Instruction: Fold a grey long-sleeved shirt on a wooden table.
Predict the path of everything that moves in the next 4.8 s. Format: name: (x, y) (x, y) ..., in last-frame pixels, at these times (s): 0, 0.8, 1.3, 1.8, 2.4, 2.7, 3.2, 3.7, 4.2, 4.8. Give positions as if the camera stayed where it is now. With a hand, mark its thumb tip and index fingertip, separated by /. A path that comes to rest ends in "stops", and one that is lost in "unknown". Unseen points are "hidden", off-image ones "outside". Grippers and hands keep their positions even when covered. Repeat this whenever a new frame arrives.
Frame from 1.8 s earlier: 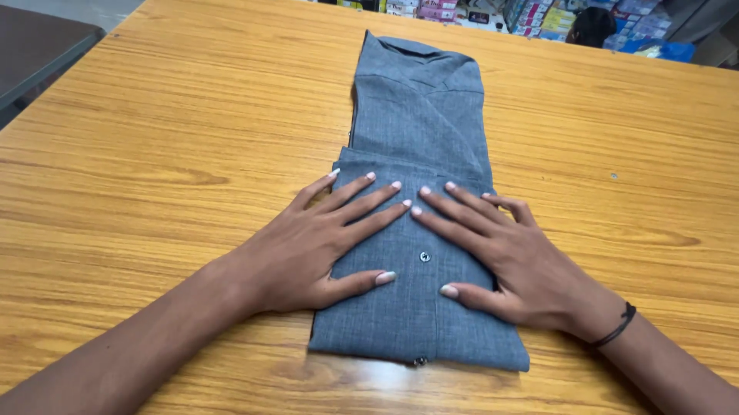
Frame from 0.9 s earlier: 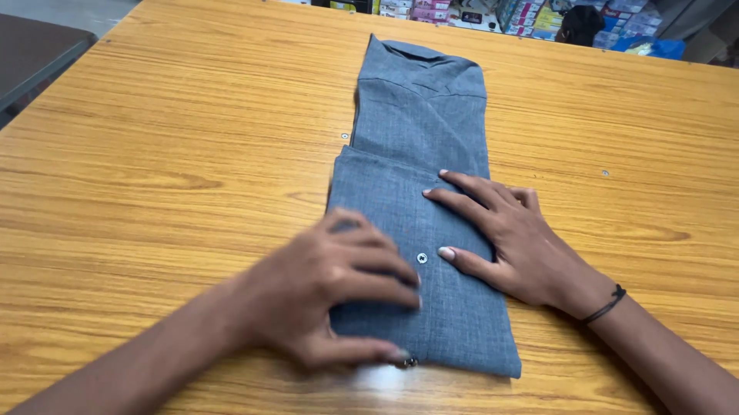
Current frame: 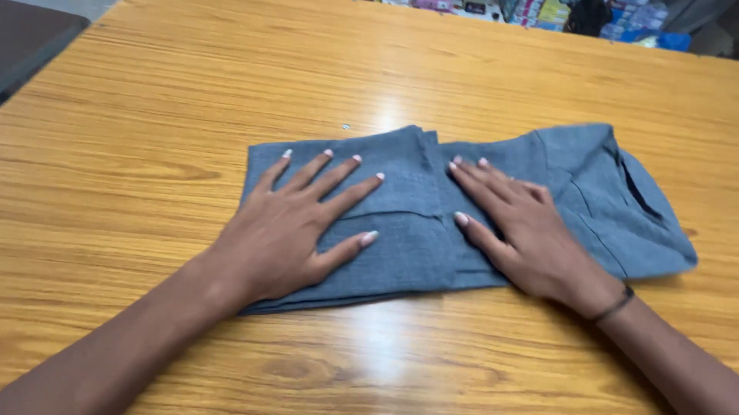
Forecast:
grey long-sleeved shirt: (453, 217) (453, 214) (457, 216) (451, 201) (459, 196) (476, 200) (478, 202) (476, 202) (476, 202) (468, 209)
left hand: (369, 240)/(381, 174) (368, 241)/(378, 177) (362, 219)/(363, 187) (348, 215)/(333, 206) (373, 261)/(370, 253) (399, 356)/(412, 310) (397, 362)/(413, 310) (396, 339)/(423, 254) (377, 255)/(377, 187) (402, 300)/(366, 277)
right hand: (463, 219)/(457, 161) (568, 153)/(584, 127) (513, 189)/(520, 177) (482, 189)/(507, 169) (495, 191)/(529, 142) (510, 177)/(515, 167) (534, 173)/(511, 159) (469, 239)/(446, 181) (466, 238)/(446, 182) (474, 241)/(444, 181)

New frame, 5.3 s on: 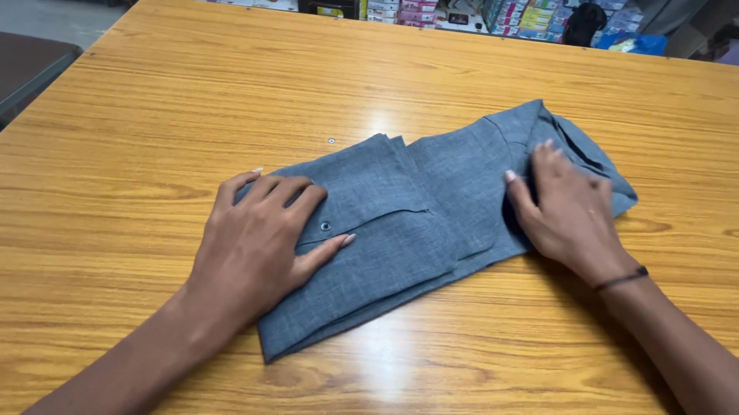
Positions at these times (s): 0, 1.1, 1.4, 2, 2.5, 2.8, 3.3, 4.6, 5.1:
grey long-sleeved shirt: (433, 216) (365, 211) (353, 200) (344, 190) (346, 198) (343, 194) (343, 197) (319, 186) (319, 186)
left hand: (346, 244)/(313, 193) (319, 226)/(281, 171) (295, 206)/(283, 149) (279, 188)/(274, 141) (279, 191)/(276, 143) (276, 190)/(273, 141) (273, 187)/(270, 140) (244, 173)/(242, 132) (243, 172)/(242, 132)
right hand: (508, 181)/(534, 146) (519, 184)/(519, 165) (534, 169)/(526, 161) (518, 184)/(509, 150) (548, 183)/(539, 150) (539, 186)/(534, 147) (542, 191)/(532, 197) (520, 236)/(525, 235) (523, 241)/(529, 230)

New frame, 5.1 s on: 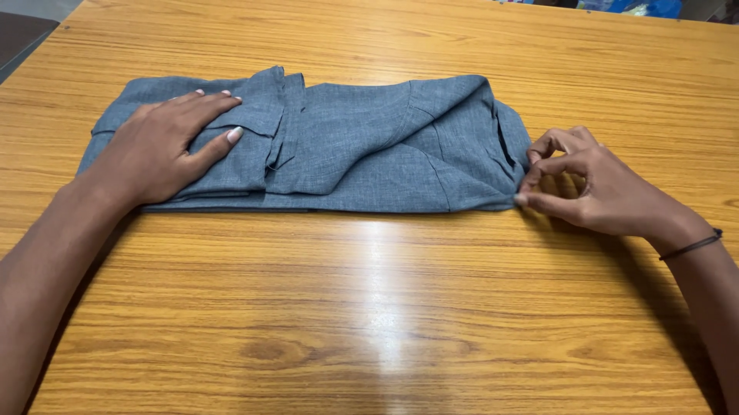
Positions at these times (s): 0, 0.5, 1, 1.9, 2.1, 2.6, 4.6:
grey long-sleeved shirt: (306, 146) (307, 145) (325, 144) stops
left hand: (233, 139)/(232, 100) (233, 138)/(233, 97) (236, 138)/(234, 96) (241, 136)/(238, 93) (243, 137)/(241, 94) (244, 136)/(246, 94) (259, 136)/(265, 93)
right hand: (522, 205)/(530, 195) (526, 163)/(508, 135) (531, 162)/(514, 128) (536, 164)/(520, 126) (540, 164)/(524, 126) (544, 167)/(534, 132) unknown

